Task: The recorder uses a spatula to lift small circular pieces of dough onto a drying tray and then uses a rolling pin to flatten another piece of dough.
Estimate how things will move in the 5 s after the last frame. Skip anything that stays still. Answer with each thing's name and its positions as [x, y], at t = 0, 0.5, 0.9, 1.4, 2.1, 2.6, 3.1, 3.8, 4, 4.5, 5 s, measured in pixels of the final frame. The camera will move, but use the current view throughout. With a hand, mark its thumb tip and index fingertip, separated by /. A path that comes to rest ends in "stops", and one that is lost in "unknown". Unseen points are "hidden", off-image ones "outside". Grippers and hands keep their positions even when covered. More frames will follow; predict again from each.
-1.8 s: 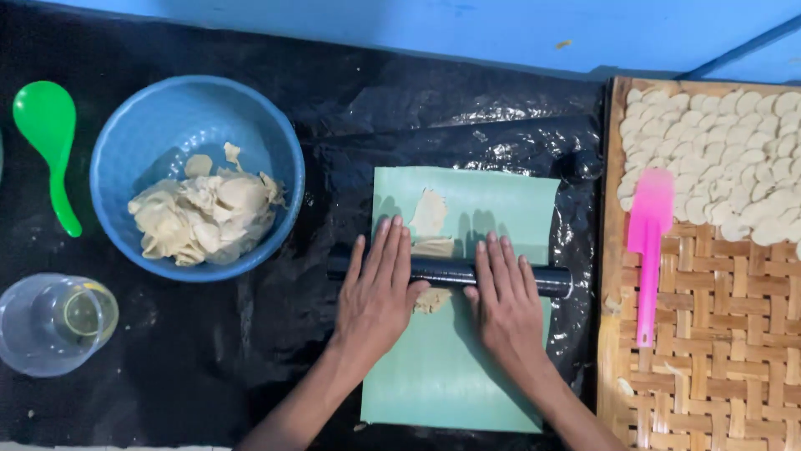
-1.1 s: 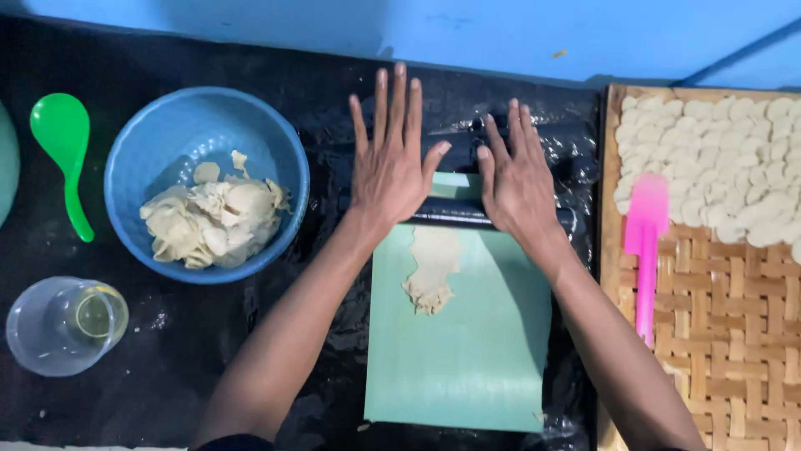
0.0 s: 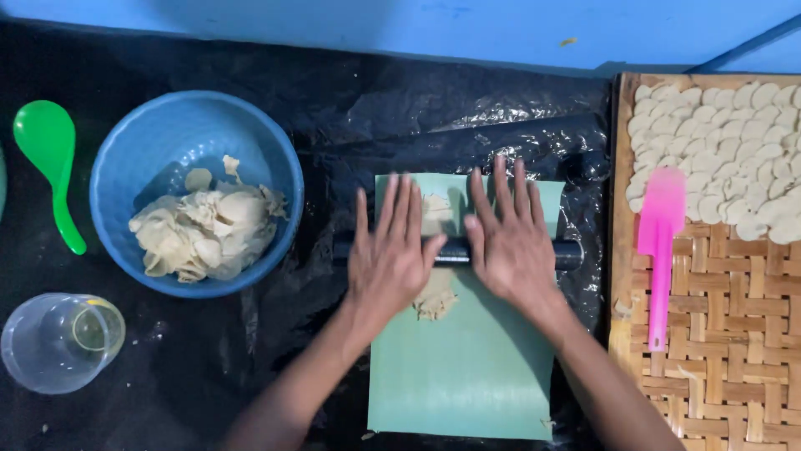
black rolling pin: [456, 252] [453, 275] [450, 219] [453, 272] [453, 263] [452, 195] [453, 190] [447, 179] [446, 197] [445, 257] [453, 261]
left hand: [445, 239]/[413, 185] [432, 298]/[407, 246] [438, 174]/[403, 121] [433, 299]/[409, 248] [415, 282]/[408, 240] [439, 147]/[407, 92] [431, 200]/[421, 168] [425, 203]/[407, 140] [419, 239]/[406, 179] [410, 278]/[405, 233] [433, 276]/[410, 219]
right hand: [469, 219]/[478, 171] [461, 283]/[485, 236] [468, 162]/[493, 112] [459, 288]/[488, 244] [465, 275]/[473, 234] [467, 143]/[482, 100] [505, 80]/[507, 77] [467, 145]/[476, 107] [459, 188]/[479, 140] [475, 295]/[475, 262] [473, 269]/[488, 220]

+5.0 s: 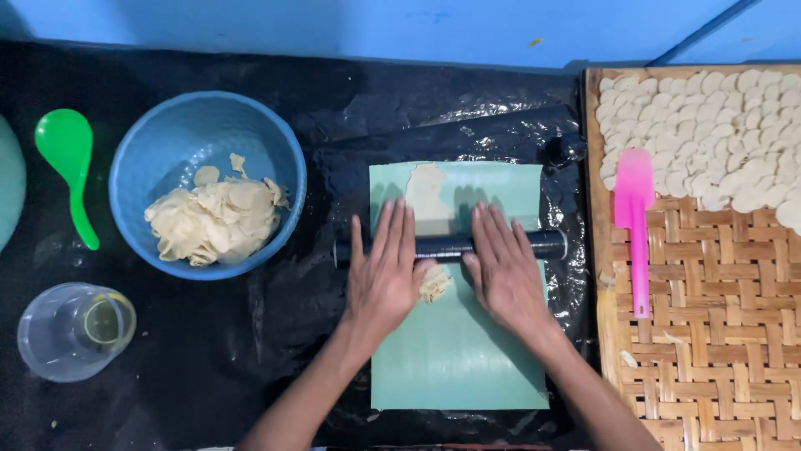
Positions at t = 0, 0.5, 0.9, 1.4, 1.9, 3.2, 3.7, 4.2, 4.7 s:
black rolling pin: [449, 248] [450, 247] [444, 246] [448, 184] [447, 169] [442, 210] [443, 247] [441, 267] [448, 255]
light green plastic sheet: [458, 286] [458, 286] [458, 286] [458, 286] [458, 286] [455, 235] [450, 240] [451, 243] [456, 245]
flattened strip of dough: [429, 232] [429, 232] [429, 232] [429, 232] [429, 232] [423, 184] [420, 196] [422, 208] [425, 210]
left hand: [431, 264]/[408, 211] [433, 244]/[403, 198] [408, 270]/[402, 234] [429, 140]/[395, 98] [417, 187]/[412, 148] [426, 161]/[394, 116] [411, 238]/[390, 192] [391, 303]/[404, 258] [397, 266]/[407, 241]
right hand: [468, 255]/[479, 209] [459, 253]/[478, 203] [469, 258]/[477, 218] [455, 148]/[465, 107] [494, 95]/[490, 86] [459, 148]/[483, 114] [469, 230]/[491, 185] [478, 303]/[495, 259] [487, 218]/[491, 196]

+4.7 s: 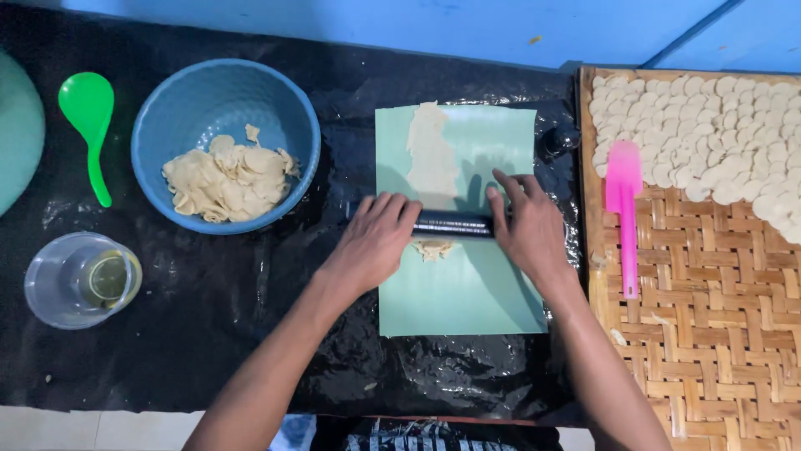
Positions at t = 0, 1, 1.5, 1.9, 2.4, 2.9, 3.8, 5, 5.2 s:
black rolling pin: [453, 225] [451, 255] [454, 284] [444, 253] [443, 198] [447, 225] [448, 206] [445, 217] [446, 215]
light green plastic sheet: [459, 220] [451, 217] [449, 232] [444, 205] [449, 193] [451, 196] [445, 198] [432, 182] [435, 179]
flattened strip of dough: [433, 180] [425, 188] [421, 203] [418, 176] [423, 162] [424, 167] [421, 169] [405, 162] [408, 158]
left hand: [403, 234]/[414, 210] [415, 264]/[396, 215] [383, 311]/[401, 268] [389, 267]/[396, 239] [410, 177]/[383, 130] [412, 230]/[389, 180] [425, 152]/[389, 104] [398, 234]/[396, 203] [410, 185]/[385, 148]
right hand: [492, 191]/[497, 171] [486, 251]/[507, 210] [462, 334]/[507, 276] [453, 310]/[486, 244] [467, 176]/[475, 138] [467, 234]/[489, 191] [456, 158]/[491, 118] [467, 173]/[479, 152] [457, 159]/[484, 126]

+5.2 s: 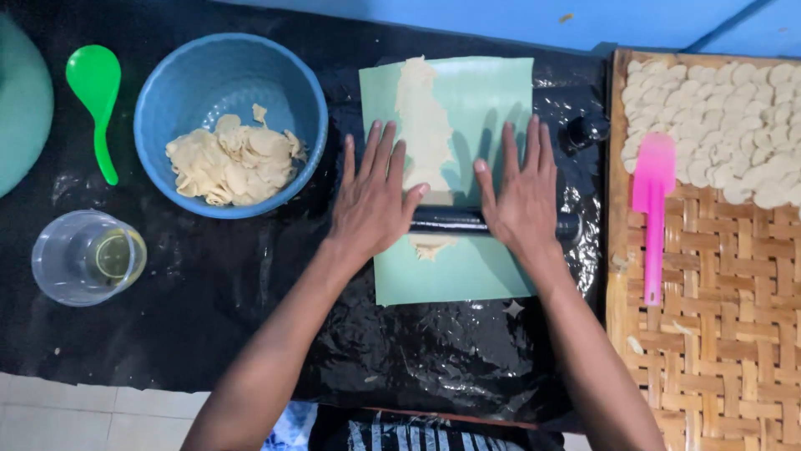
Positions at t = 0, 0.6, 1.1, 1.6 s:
black rolling pin: [462, 222] [458, 282] [460, 296] [463, 249]
light green plastic sheet: [452, 180] [447, 197] [444, 206] [454, 190]
flattened strip of dough: [425, 158] [419, 180] [415, 193] [424, 180]
left hand: [426, 189]/[402, 148] [405, 304]/[390, 256] [405, 334]/[392, 286] [420, 261]/[405, 217]
right hand: [477, 164]/[507, 129] [478, 289]/[507, 250] [488, 347]/[506, 311] [482, 195]/[499, 167]

